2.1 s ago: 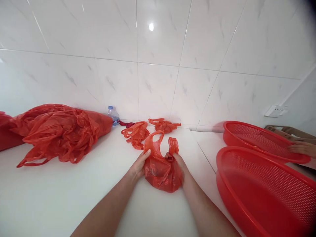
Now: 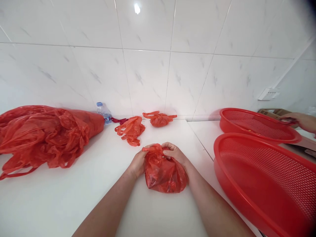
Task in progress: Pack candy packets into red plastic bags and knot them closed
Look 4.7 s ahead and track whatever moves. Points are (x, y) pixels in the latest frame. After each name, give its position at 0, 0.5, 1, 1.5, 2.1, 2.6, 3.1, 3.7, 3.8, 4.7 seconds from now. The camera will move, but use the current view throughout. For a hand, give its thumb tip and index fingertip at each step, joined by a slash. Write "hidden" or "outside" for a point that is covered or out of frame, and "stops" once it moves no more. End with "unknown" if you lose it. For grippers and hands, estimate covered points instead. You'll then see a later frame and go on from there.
red plastic bag with candy: (164, 172) (165, 172) (177, 166) (179, 168) (115, 179) (50, 200) stops
red plastic bag: (131, 130) (131, 130) (131, 130) (131, 130) (131, 130) (131, 130) (134, 131) (157, 139) (158, 139) (150, 145)
crumpled red plastic bag: hidden hidden hidden hidden hidden hidden hidden (161, 130) (161, 131) (129, 134)
left hand: (154, 149)/(157, 146) (157, 155)/(160, 151) (171, 178)/(177, 182) (180, 182)/(176, 155) (88, 202)/(102, 181) (104, 174)/(105, 157) (126, 124)/(128, 123) (155, 150)/(154, 137) (150, 145)/(147, 139) (142, 145)/(140, 143)
right hand: (163, 152)/(162, 148) (167, 150)/(163, 147) (182, 141)/(179, 138) (180, 138)/(179, 138) (179, 142)/(177, 141) (178, 143)/(175, 142) (176, 142)/(175, 138) (167, 148)/(164, 142) (172, 146)/(169, 143) (162, 153)/(166, 138)

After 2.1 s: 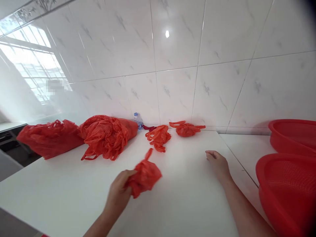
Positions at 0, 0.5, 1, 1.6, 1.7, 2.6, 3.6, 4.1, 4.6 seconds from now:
red plastic bag with candy: (145, 176) (106, 178) stops
red plastic bag: (159, 138) (159, 138) (162, 137) (183, 148) (184, 147) (176, 152) (188, 159) (189, 170) (188, 173)
crumpled red plastic bag: hidden hidden hidden (186, 139) (187, 140) (158, 139) stops
left hand: (127, 188)/(137, 174) (139, 168)/(140, 156) (155, 130)/(157, 130) (180, 158)/(180, 145) (176, 153)/(173, 146) (168, 150)/(167, 149) (163, 153)/(163, 151) unknown
right hand: (208, 154)/(206, 152) (206, 155)/(203, 153) (204, 153)/(203, 149) (194, 158)/(190, 152) (199, 157)/(196, 153) (188, 162)/(193, 147) (197, 165)/(197, 166) (208, 173)/(200, 171) (193, 170)/(201, 163)

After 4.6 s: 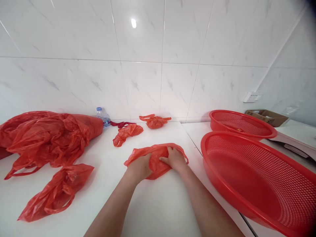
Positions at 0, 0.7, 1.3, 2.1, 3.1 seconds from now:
red plastic bag: (157, 160) (155, 153) (156, 160) (158, 160) (155, 160)
right hand: (161, 156)/(167, 149) (159, 155)/(161, 148) (159, 152)/(156, 150) unknown

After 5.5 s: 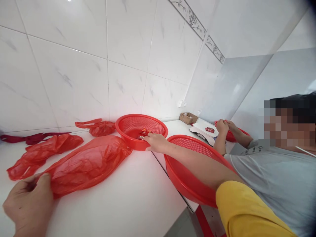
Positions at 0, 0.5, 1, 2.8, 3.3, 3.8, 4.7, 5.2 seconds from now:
red plastic colander basket: (197, 170) (201, 169) (196, 130) (177, 125) stops
red plastic colander basket: (141, 131) (183, 167) stops
handful of red candy packets: hidden hidden hidden hidden hidden (157, 133) (113, 174) (113, 174)
handful of red and white candy packets: hidden hidden hidden hidden hidden (180, 161) (180, 161) (170, 148)
right hand: (146, 148)/(144, 141) (202, 211)/(189, 185) (201, 143)/(201, 142) unknown

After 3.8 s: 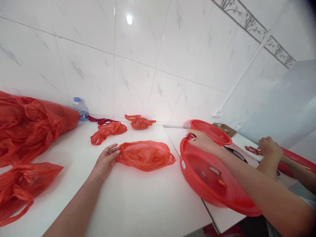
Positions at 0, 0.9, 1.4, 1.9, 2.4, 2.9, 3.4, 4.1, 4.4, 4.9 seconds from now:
handful of red candy packets: (191, 136) (148, 161) stops
handful of red and white candy packets: (213, 171) (213, 171) (203, 154) (196, 141) (141, 152) (137, 148) stops
orange-red candy packet: (222, 184) (222, 184) (222, 184) (222, 184) hidden hidden hidden hidden (145, 152) (145, 152)

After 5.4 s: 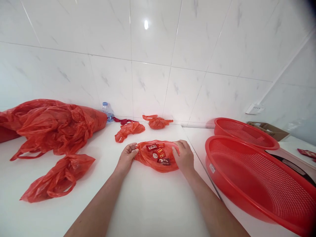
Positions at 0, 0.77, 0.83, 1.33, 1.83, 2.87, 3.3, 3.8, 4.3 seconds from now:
red plastic bag: (158, 156) (163, 147) (163, 143) (161, 144) (161, 151) (158, 151) (157, 154) (156, 156) (162, 159)
left hand: (139, 150)/(137, 145) (142, 104)/(147, 96) (139, 102)/(145, 93) (137, 140)/(130, 120) (153, 145)/(150, 142) (150, 141)/(152, 141) (146, 144)/(146, 145) (152, 146)/(152, 145) (163, 153)/(161, 143)
right hand: (175, 149)/(173, 143) (189, 115)/(190, 120) (191, 110)/(191, 116) (186, 137)/(190, 129) (167, 142)/(164, 140) (164, 139)/(163, 140) (168, 137)/(162, 138) (157, 145)/(154, 146) (162, 143)/(164, 149)

